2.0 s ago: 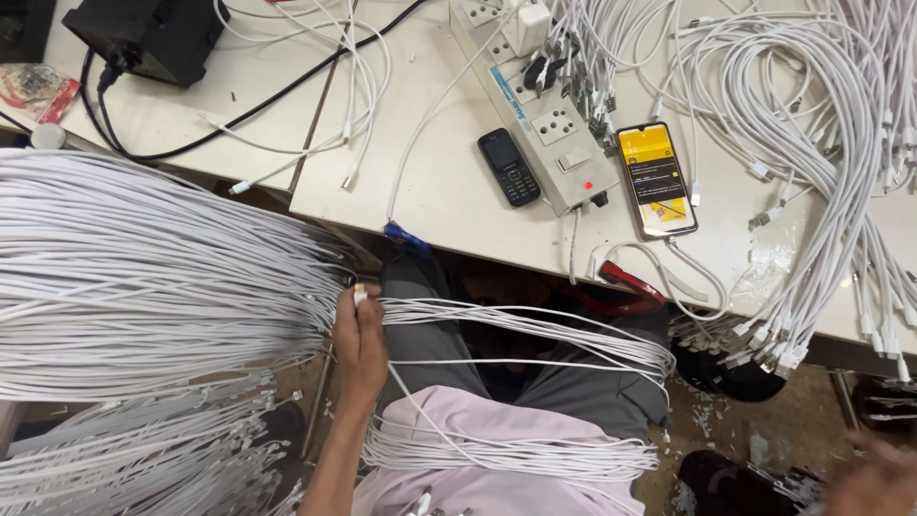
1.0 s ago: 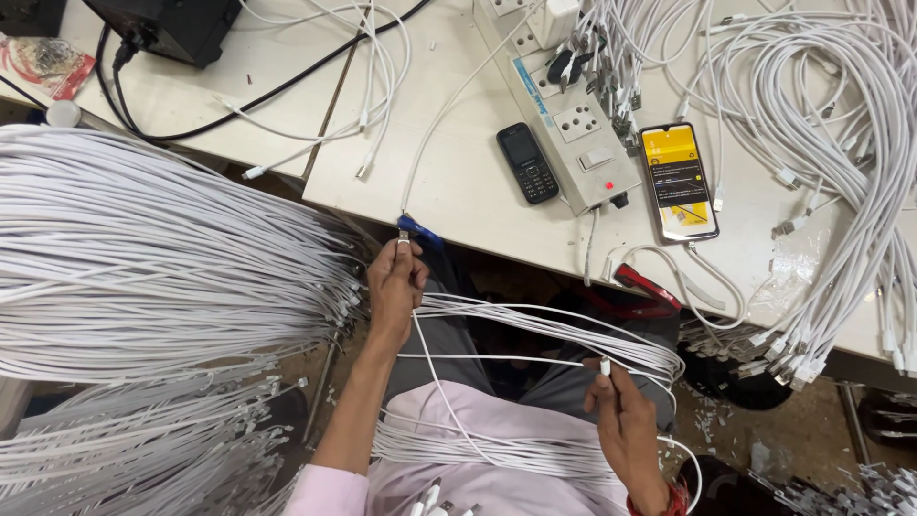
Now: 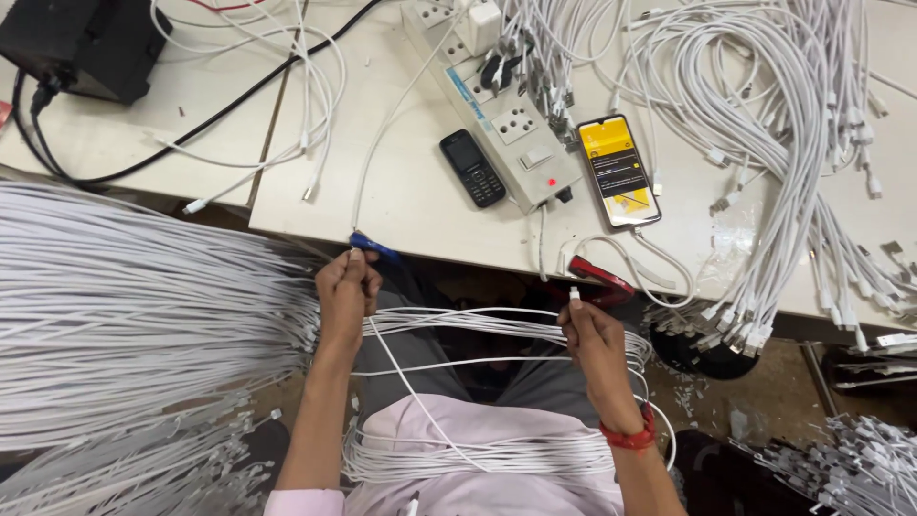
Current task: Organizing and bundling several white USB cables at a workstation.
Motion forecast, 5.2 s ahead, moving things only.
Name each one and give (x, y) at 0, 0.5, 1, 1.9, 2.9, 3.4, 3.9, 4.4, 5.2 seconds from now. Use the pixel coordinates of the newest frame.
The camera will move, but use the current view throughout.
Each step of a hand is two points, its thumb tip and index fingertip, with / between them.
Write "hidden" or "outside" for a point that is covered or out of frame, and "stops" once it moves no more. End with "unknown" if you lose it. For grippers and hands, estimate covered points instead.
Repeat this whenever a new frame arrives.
white USB cable: (490, 360) (490, 360) (490, 360) (489, 359) (494, 332) hidden hidden hidden hidden
left hand: (356, 249)/(376, 261) (354, 249)/(378, 261) (354, 251)/(376, 263) (368, 369)/(373, 355) (346, 339)/(370, 342) (368, 348)/(370, 333) (370, 343)/(371, 334) (369, 343)/(372, 335) (360, 327)/(385, 329)
right hand: (576, 303)/(561, 324) (573, 293)/(560, 317) (572, 290)/(557, 310) (620, 349)/(580, 374) (615, 337)/(584, 363) (619, 336)/(589, 357) (612, 335)/(585, 359) (604, 337)/(586, 361) (573, 334)/(551, 342)

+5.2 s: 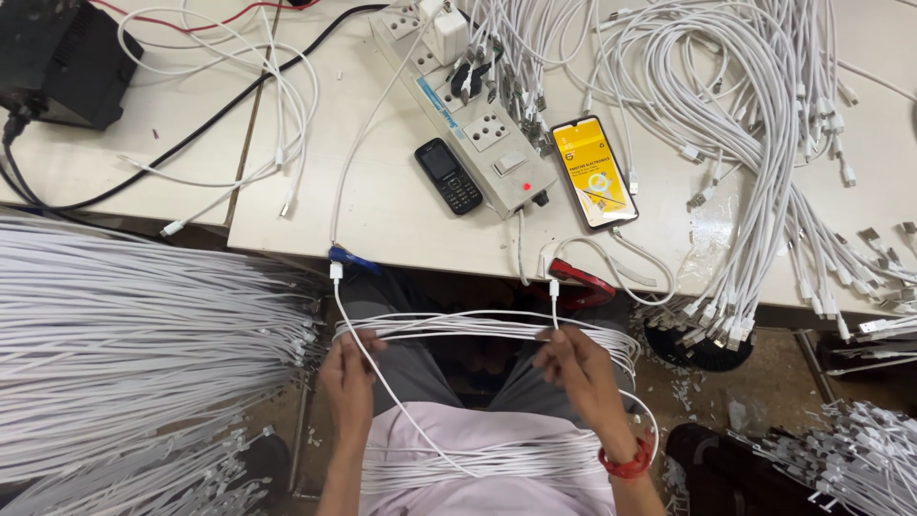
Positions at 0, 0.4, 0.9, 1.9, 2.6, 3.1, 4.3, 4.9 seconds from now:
white USB cable: (477, 476) (482, 479) (479, 478) (526, 316) (488, 371) stops
white USB cable: hidden hidden hidden hidden hidden hidden (529, 476) (537, 495)
left hand: (348, 337)/(374, 337) (337, 300)/(367, 304) (323, 283)/(344, 294) (55, 482)/(95, 442) (329, 388)/(339, 380) (400, 417)/(411, 411) (273, 479)/(260, 460) (317, 327)/(325, 325)
right hand: (560, 334)/(540, 343) (556, 311)/(542, 337) (559, 360)/(544, 378) (915, 423)/(877, 420) (638, 385)/(636, 394) (509, 453)/(516, 441) (737, 432)/(725, 442) (814, 436)/(752, 417)

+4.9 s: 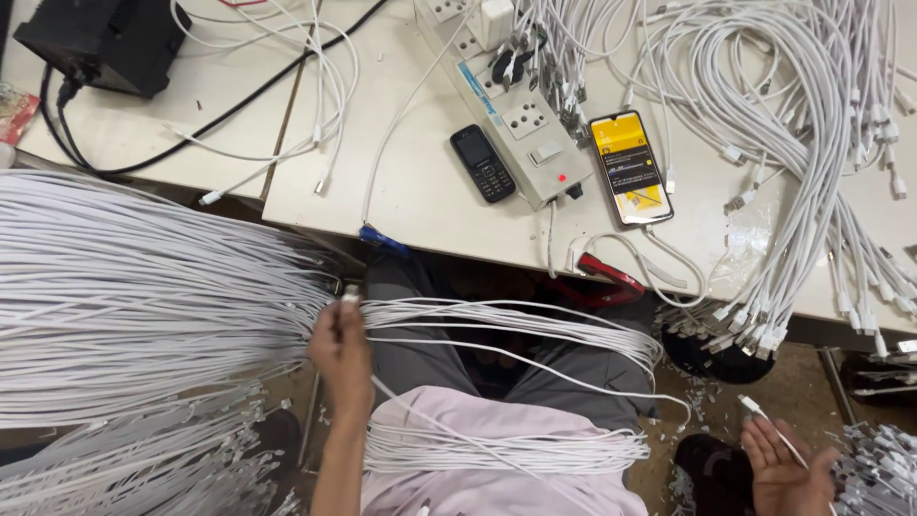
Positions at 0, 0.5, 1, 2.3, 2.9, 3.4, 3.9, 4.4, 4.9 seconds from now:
white USB cable: (552, 487) (550, 485) (548, 484) (562, 490) (572, 493) (575, 498) (571, 498) (562, 494) (568, 501)
left hand: (346, 307)/(353, 306) (375, 274)/(387, 273) (369, 260)/(403, 276) (361, 239)/(379, 271) (355, 286)/(380, 279) (379, 331)/(396, 328) (389, 338)/(407, 334) (390, 340)/(410, 345) (390, 344)/(408, 351)
right hand: (840, 450)/(775, 428) (721, 387)/(639, 375) (633, 390)/(594, 415) (576, 373)/(551, 383) (568, 363)/(562, 362) (597, 302)/(594, 314) (593, 298)/(588, 304) (588, 301)/(583, 298) (583, 299)/(575, 293)

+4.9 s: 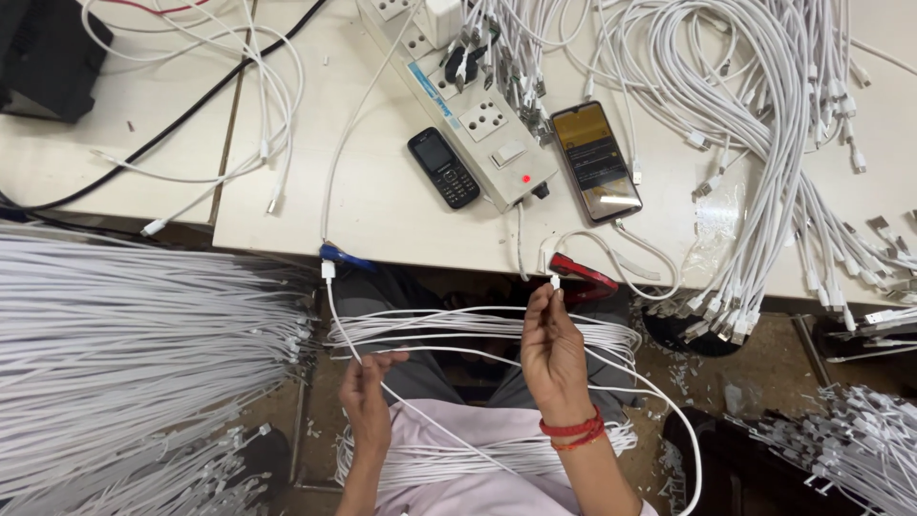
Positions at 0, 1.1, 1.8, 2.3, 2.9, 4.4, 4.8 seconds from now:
white USB cable: (559, 505) (558, 502) (558, 502) (542, 500) (538, 495) (557, 507) (476, 288)
left hand: (367, 358)/(388, 363) (319, 351)/(370, 348) (316, 339)/(363, 339) (325, 299)/(361, 311) (327, 278)/(351, 291) (289, 353)/(313, 352) (15, 454)/(62, 426)
right hand: (563, 297)/(554, 292) (604, 372)/(575, 367) (650, 349)/(617, 346) (569, 316)/(538, 320) (553, 297)/(536, 319) (647, 344)/(627, 356) outside/(886, 374)

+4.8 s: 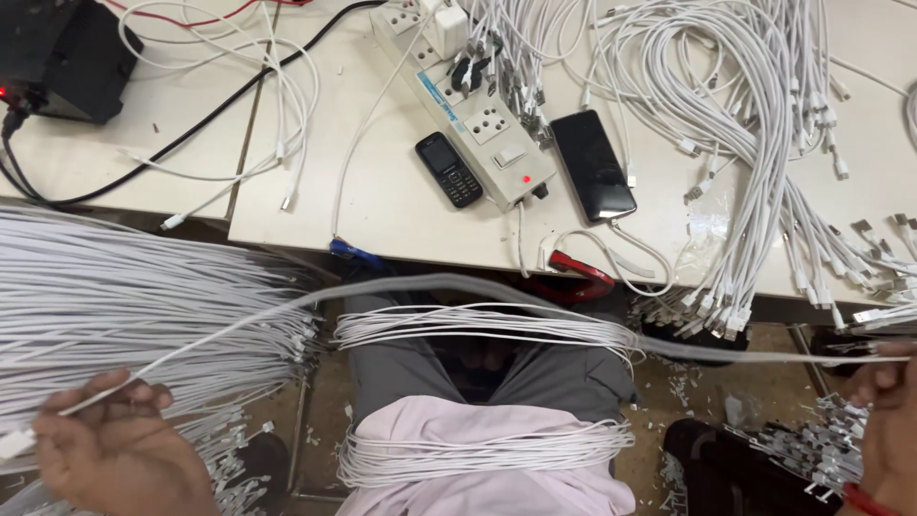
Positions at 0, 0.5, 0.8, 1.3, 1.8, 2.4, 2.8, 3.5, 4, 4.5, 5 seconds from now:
white USB cable: (480, 287) (493, 317) hidden hidden hidden hidden hidden hidden hidden hidden hidden
white USB cable: hidden hidden hidden hidden (469, 444) (491, 456) (499, 496) (518, 488) (487, 512) (370, 503) (369, 507)
left hand: (42, 426)/(85, 403) (301, 404)/(332, 404) (334, 372)/(338, 361) (396, 410)/(420, 413) (394, 439)/(438, 452) (313, 456)/(339, 465) (299, 471)/(318, 474) (316, 482)/(325, 468) (221, 471)/(250, 480) (249, 372)/(270, 364) (299, 320)/(310, 310)
right hand: (915, 377)/(876, 375) (722, 389)/(690, 393) (599, 399)/(594, 395) (509, 456)/(515, 445) (501, 446)/(512, 438) (644, 420)/(653, 423) (754, 436)/(740, 440) (748, 420)/(736, 445) (828, 425)/(804, 411) (836, 413)/(806, 405) (653, 368)/(625, 360)

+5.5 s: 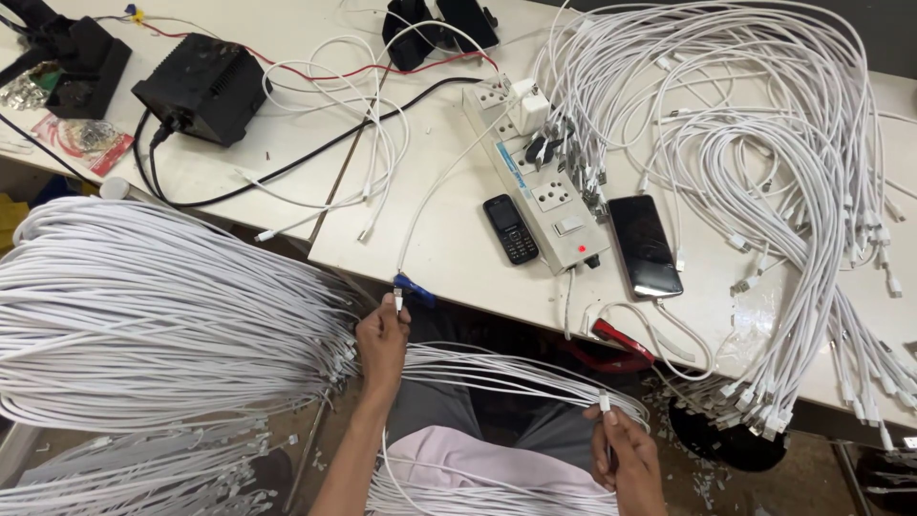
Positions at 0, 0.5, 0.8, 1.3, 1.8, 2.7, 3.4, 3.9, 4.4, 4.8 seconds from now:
white USB cable: (423, 510) outside outside outside outside (455, 493) (455, 493) (455, 493) (457, 502) (458, 504)
left hand: (389, 299)/(407, 326) (389, 288)/(407, 319) (387, 288)/(409, 314) (390, 287)/(411, 311) (392, 286)/(414, 309) (382, 340)/(410, 360) (358, 355)/(409, 372) (366, 326)/(403, 337) (391, 304)/(403, 320) (396, 303)/(409, 318)
right hand: (612, 413)/(586, 417) (608, 402)/(582, 411) (606, 379)/(586, 388) (599, 358)/(579, 373) (602, 352)/(582, 363) (585, 398)/(583, 396) (585, 430)/(620, 410) (591, 403)/(585, 389) (593, 351)/(573, 365) (594, 350)/(574, 363)

